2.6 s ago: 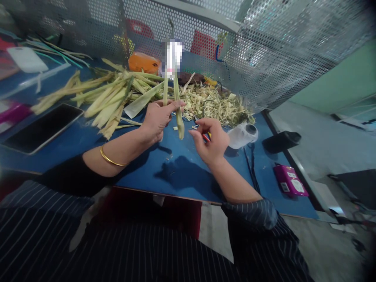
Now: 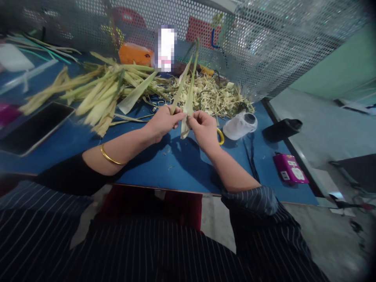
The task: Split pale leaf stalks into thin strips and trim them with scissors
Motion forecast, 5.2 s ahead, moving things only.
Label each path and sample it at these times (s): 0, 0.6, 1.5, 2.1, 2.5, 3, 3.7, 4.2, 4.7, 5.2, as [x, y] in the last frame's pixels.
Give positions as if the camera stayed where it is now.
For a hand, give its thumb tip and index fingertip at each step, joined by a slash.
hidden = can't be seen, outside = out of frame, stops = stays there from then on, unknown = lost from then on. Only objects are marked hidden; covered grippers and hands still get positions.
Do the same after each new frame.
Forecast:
bunch of pale leaf strips: [182, 106] [174, 106] [177, 111] [176, 112] [172, 109] [168, 107] [155, 106] [175, 109] [182, 116] [185, 115]
narrow pale leaf strip with flared end: hidden hidden [190, 109] [191, 125] [233, 128] [293, 111] [320, 98] [188, 118] hidden hidden
left hand: [187, 116]/[182, 119] [185, 111]/[181, 118] [183, 117]/[183, 124] [192, 115]/[183, 125] [183, 113]/[179, 119] [181, 113]/[177, 118] [167, 101]/[165, 105] [185, 108]/[182, 118] [186, 113]/[182, 126] [187, 118]/[186, 130]
right hand: [188, 117]/[190, 122] [187, 117]/[188, 116] [188, 111]/[188, 118] [189, 117]/[190, 122] [228, 95]/[228, 104] [320, 85]/[320, 103] [364, 86]/outside [181, 119]/[187, 128] [201, 105]/[199, 112] [217, 98]/[217, 97]

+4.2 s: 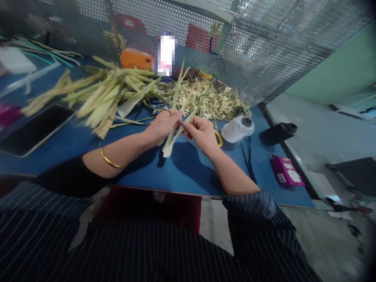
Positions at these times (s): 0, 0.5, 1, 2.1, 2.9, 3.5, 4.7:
scissors with red and yellow handles: [217, 138] [217, 138] [217, 138] [217, 138] [217, 138] hidden [200, 129]
bunch of pale leaf strips: [175, 112] [181, 119] [184, 118] [179, 118] [175, 116] [178, 119] [154, 116]
left hand: [184, 111]/[182, 121] [185, 116]/[181, 129] [187, 121]/[185, 133] [186, 122]/[183, 131] [187, 120]/[185, 129] [186, 124]/[186, 131] [174, 104]/[175, 110]
right hand: [181, 122]/[186, 131] [199, 109]/[198, 115] [215, 103]/[215, 101] [191, 115]/[193, 117] [194, 114]/[193, 117] [190, 117]/[189, 120] [201, 136]/[201, 128]

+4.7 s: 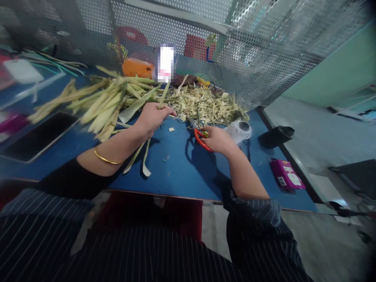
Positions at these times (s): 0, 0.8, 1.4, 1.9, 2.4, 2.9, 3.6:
scissors with red and yellow handles: [199, 134] [193, 129] [193, 129] [196, 135] [195, 138] stops
bunch of pale leaf strips: [154, 121] [150, 124] [153, 128] [159, 128] [157, 118] [145, 104] [158, 111]
left hand: [174, 110]/[175, 116] [166, 101]/[169, 106] [173, 110]/[174, 114] [170, 104]/[173, 107] [157, 92]/[160, 93] [141, 85]/[140, 84] [157, 94]/[167, 92]
right hand: [201, 140]/[200, 132] [188, 138]/[191, 125] [189, 135]/[189, 129] [198, 137]/[204, 130] [155, 138]/[157, 144] [173, 135]/[175, 147] [164, 121]/[165, 134]

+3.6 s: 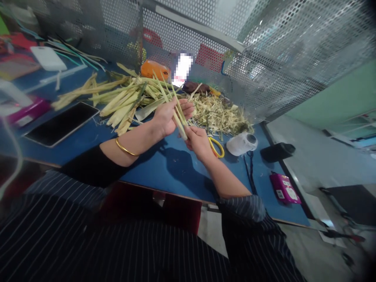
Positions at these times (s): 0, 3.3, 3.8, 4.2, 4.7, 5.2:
bunch of pale leaf strips: [176, 114] [117, 88] [120, 84] [122, 80] [161, 124] [158, 110]
left hand: [178, 98]/[187, 98] [123, 101]/[116, 101] unknown
right hand: [182, 124]/[180, 137] [174, 143]/[180, 148] stops

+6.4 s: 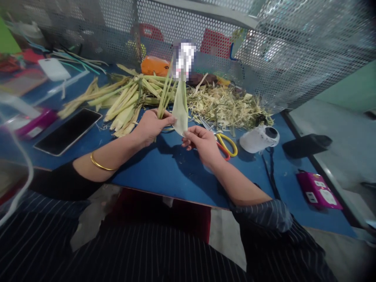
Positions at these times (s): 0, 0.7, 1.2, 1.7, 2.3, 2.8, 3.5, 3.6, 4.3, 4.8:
bunch of pale leaf strips: [163, 106] [159, 103] [150, 90] [160, 118] [167, 124] [167, 124] [183, 109] [182, 107] [171, 106] [165, 106]
wide pale tapered leaf: [180, 106] [164, 93] [138, 84] [142, 97] stops
thin green leaf sliver: [154, 128] [154, 128] [154, 128] [154, 128] [169, 130] [172, 128] [193, 135] [189, 122] [184, 125] hidden
left hand: [179, 119]/[172, 122] [170, 116]/[167, 116] [147, 103]/[144, 103] [156, 133]/[151, 130] [163, 136]/[160, 134] [164, 135]/[162, 134] [201, 119]/[197, 125] [198, 116]/[195, 122] [184, 101]/[184, 115] [175, 95]/[172, 112]
right hand: [184, 132]/[186, 135] [186, 130]/[186, 135] [183, 136]/[183, 139] [182, 138]/[182, 142] [182, 140]/[182, 143] [181, 141]/[181, 143] [187, 128]/[184, 137] [187, 128]/[183, 138] [186, 131]/[184, 145] [184, 129]/[184, 148]

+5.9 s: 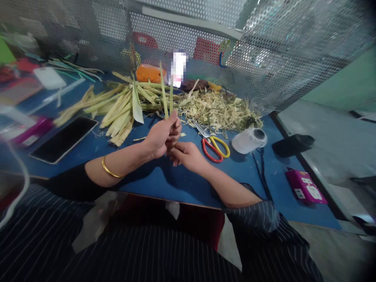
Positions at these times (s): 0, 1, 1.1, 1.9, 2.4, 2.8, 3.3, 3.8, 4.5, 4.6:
scissors with red and yellow handles: [212, 144] [212, 144] [212, 144] [212, 144] [212, 144] [212, 144] [209, 143] [208, 149] [182, 145] [182, 145]
bunch of pale leaf strips: [169, 114] [195, 126] [195, 125] [190, 128] [186, 131] [187, 131] [179, 125] [175, 118] [134, 131] [134, 131]
left hand: [179, 106]/[176, 127] [187, 129]/[184, 138] [185, 128]/[183, 137] [187, 129]/[185, 136] [184, 132]/[185, 137] [186, 132]/[186, 137] [179, 125]/[179, 128] [174, 119]/[176, 122] [176, 122]/[178, 125] [177, 122]/[177, 126]
right hand: [170, 150]/[170, 157] [207, 116]/[209, 120] [208, 115]/[211, 118] [193, 127]/[193, 127] [188, 130]/[188, 131] [189, 129]/[191, 131] [216, 143]/[219, 142] [215, 160]/[216, 158] [218, 139]/[218, 137] [217, 139]/[217, 139]

